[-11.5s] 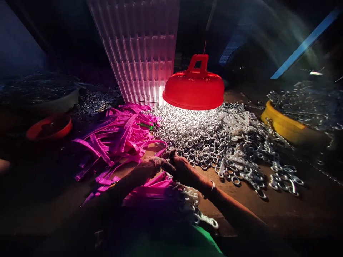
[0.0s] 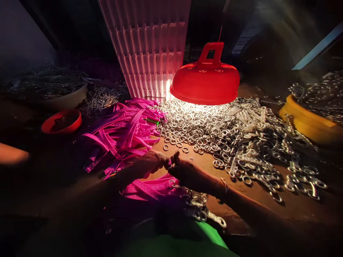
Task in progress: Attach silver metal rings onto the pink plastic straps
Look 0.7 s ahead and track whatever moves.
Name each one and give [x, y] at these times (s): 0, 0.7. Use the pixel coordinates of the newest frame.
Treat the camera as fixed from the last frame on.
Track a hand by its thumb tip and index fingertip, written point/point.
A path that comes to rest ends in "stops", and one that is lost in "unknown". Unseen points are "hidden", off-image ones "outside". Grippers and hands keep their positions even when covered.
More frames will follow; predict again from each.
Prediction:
pink plastic strap: [169, 163] [179, 201]
left hand: [172, 160]/[166, 166] [181, 212]/[179, 229]
right hand: [173, 171]/[169, 166] [178, 228]/[175, 206]

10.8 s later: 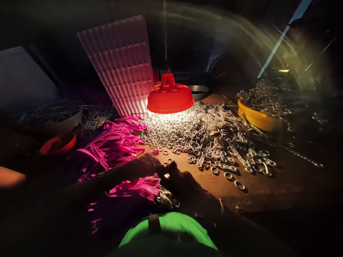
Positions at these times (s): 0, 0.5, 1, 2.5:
pink plastic strap: [154, 178] [146, 192] [147, 202] hidden
left hand: [168, 169]/[162, 176] [147, 200]/[144, 213] [145, 196]/[142, 210] [141, 206]/[143, 217]

